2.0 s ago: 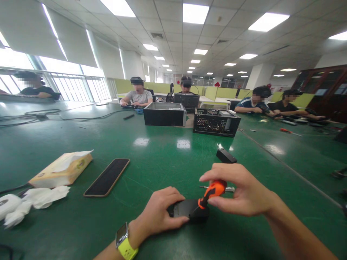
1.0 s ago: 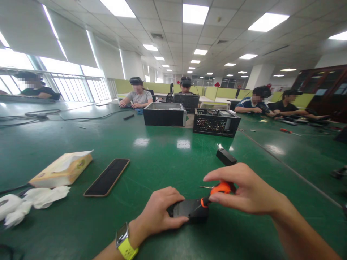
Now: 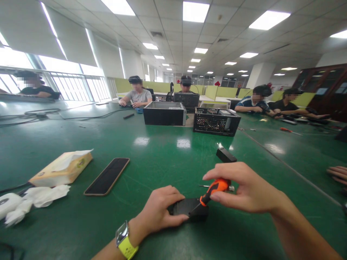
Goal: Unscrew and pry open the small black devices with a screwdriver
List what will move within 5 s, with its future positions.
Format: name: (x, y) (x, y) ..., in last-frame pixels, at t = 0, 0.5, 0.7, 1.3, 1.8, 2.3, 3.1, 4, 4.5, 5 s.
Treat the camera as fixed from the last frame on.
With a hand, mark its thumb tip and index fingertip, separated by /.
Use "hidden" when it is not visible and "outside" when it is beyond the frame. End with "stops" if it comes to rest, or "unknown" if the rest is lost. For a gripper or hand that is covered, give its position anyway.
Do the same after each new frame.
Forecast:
orange and black screwdriver: (208, 195) (215, 183) (213, 182) (213, 180) (212, 181) (209, 184) (206, 180) (202, 189) (202, 191) (203, 193)
right hand: (214, 196)/(205, 184) (222, 177)/(219, 173) (220, 176)/(217, 172) (220, 172)/(218, 169) (219, 174)/(216, 168) (213, 179)/(209, 171) (215, 171)/(203, 161) (204, 175)/(207, 177) (208, 187)/(200, 175) (204, 184)/(205, 178)

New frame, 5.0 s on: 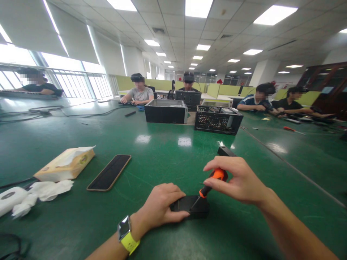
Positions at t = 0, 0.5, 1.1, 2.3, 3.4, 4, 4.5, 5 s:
thin clear-handled screwdriver: (219, 185) (219, 185) (219, 185) (219, 185) (225, 196) (232, 201) (228, 204) (215, 210)
right hand: (206, 182)/(206, 176) (207, 185)/(203, 173) (212, 184)/(204, 174) (213, 197)/(214, 192) (235, 194)/(235, 193) (240, 197)/(242, 197) (239, 200)/(241, 200) (222, 216)/(226, 211)

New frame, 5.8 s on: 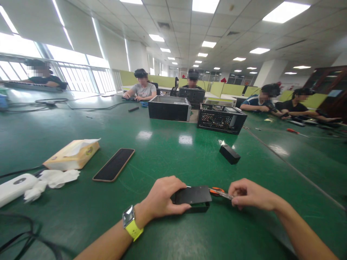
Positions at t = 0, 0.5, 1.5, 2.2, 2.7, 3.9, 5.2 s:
thin clear-handled screwdriver: (225, 195) (218, 193) (268, 164) (261, 162) (237, 156) (207, 209) (207, 209)
small black rectangular device: (192, 197) (192, 201) (249, 155) (260, 159) (264, 162) stops
small black rectangular device: (230, 154) (230, 154) (230, 154) (230, 154) (231, 153) (192, 201) (192, 201)
left hand: (190, 208)/(187, 191) (190, 210)/(188, 194) (182, 185)/(183, 179) (183, 187)/(184, 182) (184, 188)/(185, 183) (190, 211)/(187, 196) (192, 216)/(187, 195)
right hand: (231, 203)/(232, 202) (204, 205)/(203, 191) (249, 161)/(251, 162) (254, 156)/(254, 159) (230, 155)/(236, 156) (200, 217)/(194, 197) (199, 214)/(194, 197)

